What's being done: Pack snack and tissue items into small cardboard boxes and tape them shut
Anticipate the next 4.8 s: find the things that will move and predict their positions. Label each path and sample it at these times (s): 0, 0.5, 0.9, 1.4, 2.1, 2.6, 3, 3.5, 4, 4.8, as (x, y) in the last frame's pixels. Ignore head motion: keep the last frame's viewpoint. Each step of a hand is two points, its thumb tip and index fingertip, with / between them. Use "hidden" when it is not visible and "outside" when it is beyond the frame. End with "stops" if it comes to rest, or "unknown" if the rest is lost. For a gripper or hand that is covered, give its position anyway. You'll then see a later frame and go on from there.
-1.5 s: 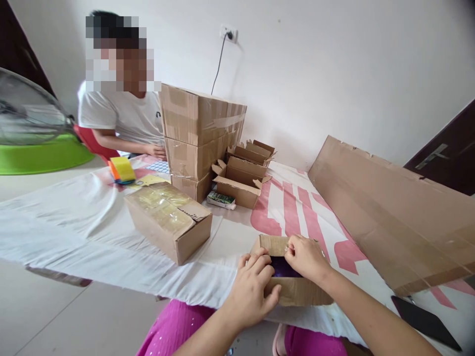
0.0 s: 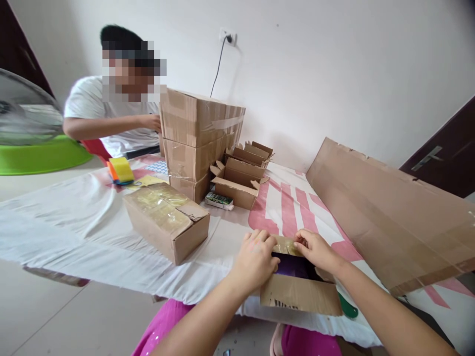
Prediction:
right hand: (296, 242)/(293, 244) (289, 244)/(286, 248) (298, 250)/(294, 256) (294, 245)/(287, 248) (324, 256)/(333, 265) (308, 243)/(307, 247) (310, 243)/(301, 237) (297, 242)/(289, 238) (295, 243)/(294, 245) (298, 242)/(295, 247)

